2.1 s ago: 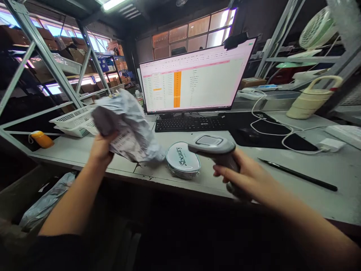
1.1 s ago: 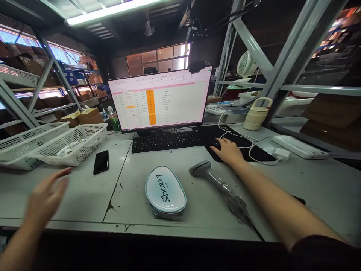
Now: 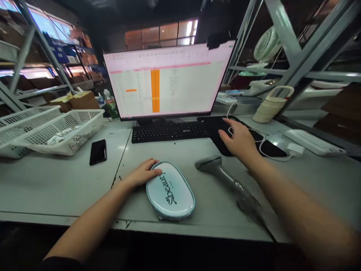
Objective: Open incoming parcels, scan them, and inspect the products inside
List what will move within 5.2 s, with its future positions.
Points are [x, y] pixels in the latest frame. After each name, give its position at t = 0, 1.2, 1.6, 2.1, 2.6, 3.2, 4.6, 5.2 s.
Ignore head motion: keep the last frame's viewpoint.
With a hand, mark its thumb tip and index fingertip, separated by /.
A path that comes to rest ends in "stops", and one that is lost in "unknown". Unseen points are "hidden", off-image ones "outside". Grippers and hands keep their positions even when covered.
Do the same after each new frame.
clear zip pouch with blue trim: [170, 191] [166, 207] [164, 207] [173, 228] outside [172, 213] [161, 207] [113, 187]
beige adhesive bra: hidden [166, 211] [166, 213] [171, 234] outside hidden [163, 218] [181, 219]
left hand: [163, 172]/[163, 169] [148, 195]/[149, 184] [148, 206]/[141, 186] [159, 206]/[157, 187] [168, 269]/[186, 226] [169, 214]/[166, 211] [160, 197]/[161, 193] outside/[146, 188]
right hand: [221, 132]/[222, 121] [209, 218]/[196, 203] [208, 217]/[196, 202] [221, 228]/[215, 236] [200, 230]/[202, 234] [198, 194]/[197, 198] [173, 217]/[162, 210] [202, 215]/[188, 200]

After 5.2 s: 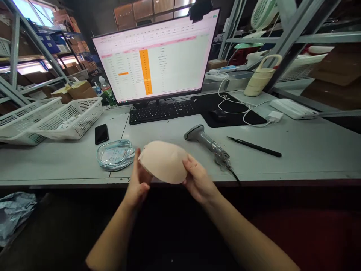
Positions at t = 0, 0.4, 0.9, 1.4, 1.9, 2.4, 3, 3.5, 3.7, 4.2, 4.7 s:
beige adhesive bra: [164, 162] [148, 169] [167, 183] [174, 194] [173, 191] [174, 190] [173, 193] [174, 191] [173, 188] [168, 194] [172, 195]
left hand: [146, 183]/[139, 146] [132, 162]/[136, 149] [147, 169]/[166, 166] [157, 182]/[190, 200] [156, 184]/[188, 194] [157, 184]/[179, 182] [156, 189]/[183, 194] [157, 190]/[186, 197] [156, 183]/[176, 182] [146, 171]/[158, 160] [157, 188]/[178, 195]
right hand: [178, 158]/[172, 155] [161, 195]/[163, 168] [189, 160]/[182, 151] [197, 156]/[191, 152] [197, 156]/[191, 150] [198, 158]/[190, 150] [202, 178]/[190, 169] [202, 165]/[189, 156] [197, 166]/[187, 154] [183, 193]/[171, 170] [200, 163]/[197, 157]

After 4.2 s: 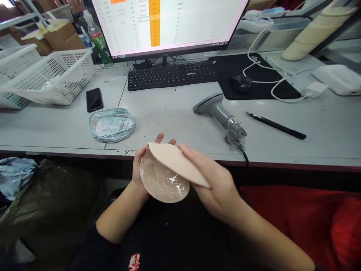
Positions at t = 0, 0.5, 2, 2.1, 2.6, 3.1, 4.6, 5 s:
left hand: [146, 145]/[161, 133] [158, 166]/[183, 173] [160, 165]/[183, 167] [160, 165]/[186, 168] [154, 162]/[174, 161] [155, 162]/[173, 161] [152, 162]/[167, 145] [153, 161]/[167, 147]
right hand: [189, 172]/[180, 147] [214, 140]/[212, 133] [214, 145]/[212, 133] [214, 144]/[211, 133] [197, 146]/[192, 138] [204, 136]/[201, 123] [210, 166]/[206, 155] [212, 161]/[205, 148]

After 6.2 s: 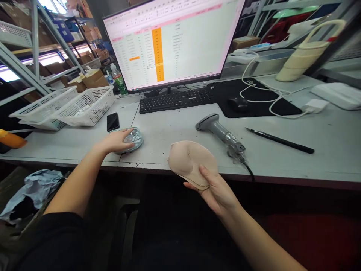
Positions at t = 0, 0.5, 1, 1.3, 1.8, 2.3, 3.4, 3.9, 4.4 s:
clear zip pouch with blue trim: [129, 141] [139, 150] [151, 162] [155, 160] [150, 149] [149, 131] [150, 140] [154, 140] [165, 143]
beige adhesive bra: [192, 163] [197, 160] [159, 160] [153, 155] hidden hidden hidden hidden hidden
left hand: [134, 144]/[133, 129] [134, 141]/[144, 131] [163, 148]/[171, 144] [175, 137]/[176, 136] [128, 141]/[129, 137] [139, 136]/[147, 130] [140, 144]/[145, 135] [145, 146]/[150, 139] [148, 150]/[131, 140]
right hand: [196, 163]/[194, 159] [203, 166]/[202, 151] [169, 166]/[161, 152] [165, 155]/[162, 157] [165, 149]/[162, 150] [168, 140]/[167, 144] [162, 157]/[157, 145] [159, 154]/[161, 152] [176, 141]/[176, 146]

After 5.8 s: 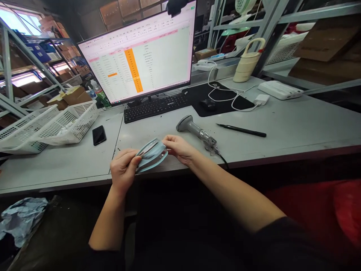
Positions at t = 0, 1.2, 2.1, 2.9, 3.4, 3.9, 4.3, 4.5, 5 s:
clear zip pouch with blue trim: [151, 155] [128, 164] [119, 159] hidden hidden hidden hidden hidden hidden
left hand: [139, 156]/[143, 153] [131, 170]/[128, 161] [102, 160]/[105, 155] unknown
right hand: [157, 143]/[164, 145] [143, 152]/[148, 154] [137, 159]/[142, 159] unknown

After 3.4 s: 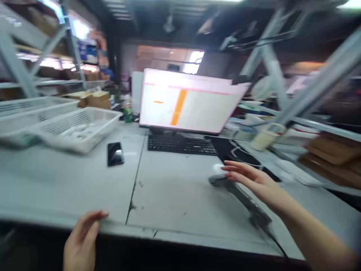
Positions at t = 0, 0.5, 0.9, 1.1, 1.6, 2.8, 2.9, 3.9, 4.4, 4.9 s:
left hand: [95, 218]/[97, 212] [153, 201]/[156, 196] [187, 178]/[189, 177] [175, 170]/[178, 167] [173, 170]/[176, 167] [177, 173]/[179, 171] [177, 174]/[179, 171] [176, 161]/[179, 149] [174, 157]/[174, 147] [174, 158]/[173, 149]
right hand: [233, 175]/[227, 166] [235, 161]/[235, 154] [234, 162]/[231, 157] stops

